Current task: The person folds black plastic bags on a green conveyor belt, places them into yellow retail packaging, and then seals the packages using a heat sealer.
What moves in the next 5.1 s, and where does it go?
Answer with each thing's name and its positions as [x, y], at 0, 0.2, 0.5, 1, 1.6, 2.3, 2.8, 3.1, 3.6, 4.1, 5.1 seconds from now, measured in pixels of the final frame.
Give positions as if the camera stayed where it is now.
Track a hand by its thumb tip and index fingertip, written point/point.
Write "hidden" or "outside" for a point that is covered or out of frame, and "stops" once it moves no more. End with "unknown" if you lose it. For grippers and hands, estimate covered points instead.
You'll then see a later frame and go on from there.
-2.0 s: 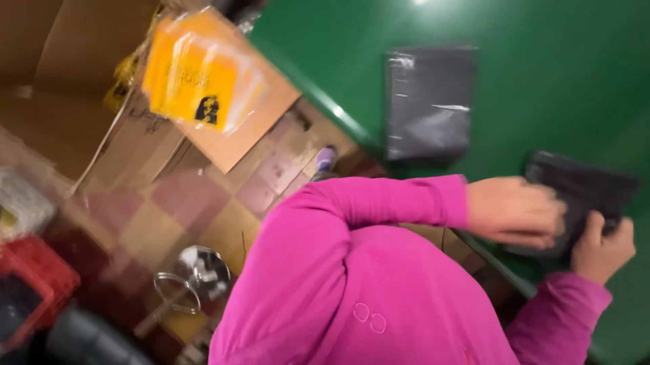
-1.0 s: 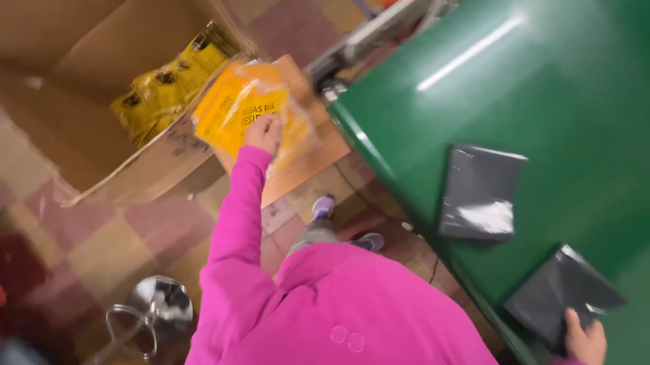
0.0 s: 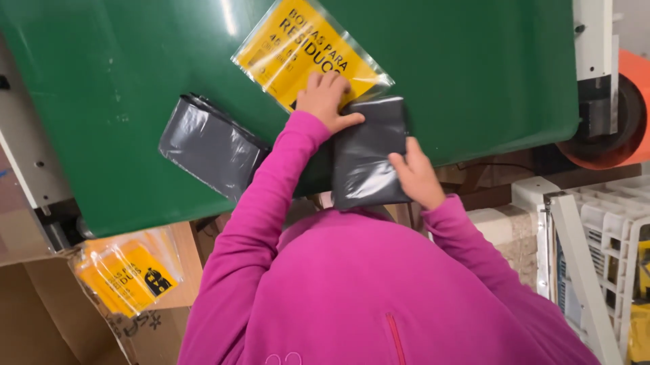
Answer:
folded black plastic bags: [370, 152] [350, 164] [344, 163] [337, 177] [321, 153] hidden hidden hidden hidden hidden hidden
folded black plastic bags: [211, 147] [211, 147] [211, 147] [211, 147] [211, 147] [228, 223] [278, 159] [278, 167] [290, 207] [269, 188] [251, 221]
yellow printed retail package: [308, 59] [305, 62] [291, 60] [309, 94] [311, 113] [353, 110] stops
yellow printed retail package: [127, 274] [127, 274] [127, 274] [127, 274] [127, 274] [127, 274] [129, 316] [121, 317] [159, 151] [175, 141] [224, 165]
left hand: [358, 111]/[347, 93] [359, 111]/[355, 102] [352, 107]/[351, 97] [291, 160]/[281, 151] [277, 155]/[269, 146] [183, 234]/[171, 228] [172, 297]/[167, 300] [150, 301]/[153, 303] [217, 178]/[205, 167] [240, 160]/[222, 149] [224, 220]/[220, 215]
right hand: [393, 153]/[399, 144] [366, 154]/[378, 148] [359, 155]/[370, 143] [355, 124]/[356, 130] [363, 116]/[366, 128] [246, 185]/[248, 165] [283, 154]/[291, 142] [286, 159]/[292, 151] [312, 188]/[306, 170] [288, 175]/[294, 165] [275, 182]/[281, 182]

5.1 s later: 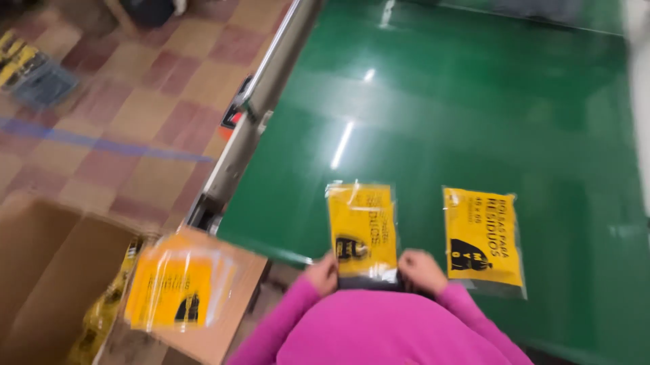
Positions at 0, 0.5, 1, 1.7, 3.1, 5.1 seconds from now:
yellow printed retail package: [363, 231] [498, 214] [508, 234] [504, 229] outside hidden
left hand: [334, 273]/[335, 266] [423, 215]/[425, 200] [505, 244]/[515, 229] [519, 271]/[517, 219] outside [346, 350]/[347, 360]
right hand: [399, 263]/[402, 267] [538, 230]/[532, 238] [528, 286]/[528, 289] [528, 285]/[528, 285] outside unknown

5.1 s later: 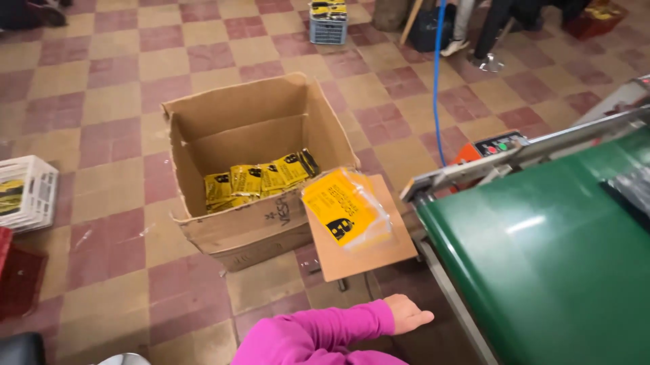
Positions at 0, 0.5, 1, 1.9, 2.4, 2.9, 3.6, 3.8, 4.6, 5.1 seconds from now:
folded black plastic bags: [632, 193] [632, 193] [632, 193] [632, 193] [632, 193] [632, 193] outside outside [633, 244] [637, 234]
left hand: [429, 319]/[413, 328] [435, 253]/[419, 265] [414, 282]/[404, 286] [375, 261]/[372, 262] [380, 235]/[368, 238] [464, 274]/[477, 268] [486, 231]/[507, 237] [501, 220]/[515, 220] [551, 204]/[543, 201] [555, 203]/[549, 201]

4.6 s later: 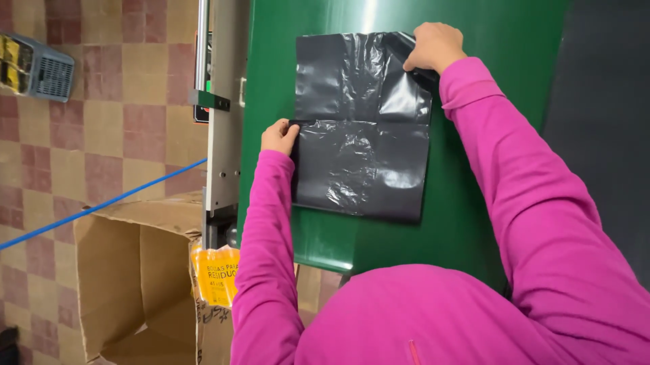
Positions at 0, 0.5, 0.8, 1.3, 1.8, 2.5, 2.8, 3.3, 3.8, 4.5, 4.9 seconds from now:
folded black plastic bags: [363, 127] [361, 155] [358, 162] [349, 177] [377, 200] [372, 217] stops
folded black plastic bags: [604, 132] [604, 132] [604, 132] [604, 132] [604, 132] [604, 132] [537, 151] [532, 120] [530, 119] [540, 163] [540, 169]
left hand: [295, 126]/[289, 131] [296, 120]/[293, 121] [324, 140]/[317, 115] [328, 217]/[310, 174] [338, 231]/[338, 225] [449, 298]/[473, 267] [484, 288]/[510, 283] [506, 166]/[498, 161] [499, 146]/[480, 152] [490, 145]/[480, 137] [558, 197]/[550, 157]
right hand: [407, 68]/[419, 42] [396, 189]/[385, 177] [347, 180]/[353, 153] [358, 189]/[367, 151] [362, 253]/[357, 235] [505, 302]/[499, 291] [523, 306]/[527, 296] outside [647, 60]/outside [644, 236]/outside [575, 195]/[608, 164]

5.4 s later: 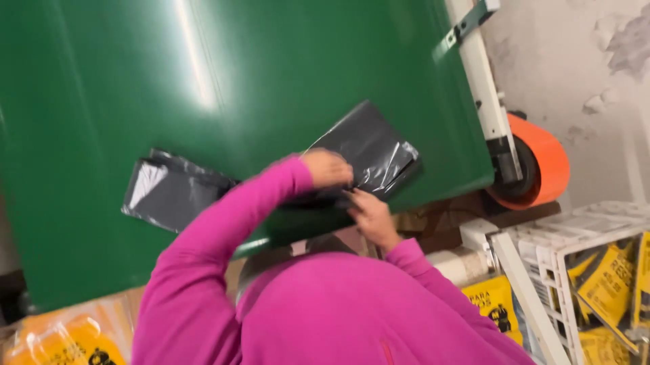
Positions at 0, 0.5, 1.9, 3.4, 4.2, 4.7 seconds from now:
folded black plastic bags: [175, 191] [175, 191] [175, 191] [175, 191] [175, 191] [206, 224]
folded black plastic bags: [361, 157] [359, 162] [377, 194] [325, 225] [304, 222] hidden
yellow printed retail package: [69, 347] [69, 347] outside [326, 136] [301, 177] [266, 203]
left hand: [337, 180]/[338, 173] [343, 133]/[329, 125] [58, 356]/[59, 351] [331, 191]/[328, 180] [278, 214]/[273, 210] [165, 209]/[146, 200]
right hand: [353, 204]/[353, 189] [398, 177]/[412, 161] [384, 189]/[393, 188] [346, 205]/[356, 199] [357, 204]/[357, 212] [268, 225]/[272, 206]

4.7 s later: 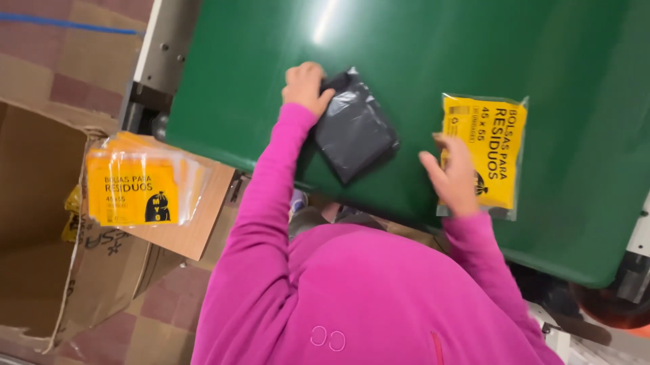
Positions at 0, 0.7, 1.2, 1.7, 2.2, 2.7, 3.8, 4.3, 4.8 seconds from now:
folded black plastic bags: [353, 127] [374, 135] [381, 136] [387, 175] [366, 154] [316, 150] hidden hidden hidden
yellow printed retail package: [134, 189] [143, 188] [143, 172] [328, 76] [318, 62] [311, 52] [434, 72] [408, 85] [407, 79]
left hand: [332, 93]/[322, 76] [185, 194]/[179, 193] [160, 182]/[159, 182] [330, 108]/[325, 97] [344, 108]/[340, 97] [296, 114]/[289, 106] [373, 108]/[373, 98] [459, 122]/[470, 72] [457, 143]/[472, 78]
right hand: [427, 157]/[440, 141] [388, 136]/[402, 130] [400, 139]/[412, 142] [412, 171]/[417, 155] [390, 156]/[394, 146] [349, 128]/[359, 119] [487, 127]/[484, 129] [468, 144]/[470, 148] [465, 153]/[469, 150]

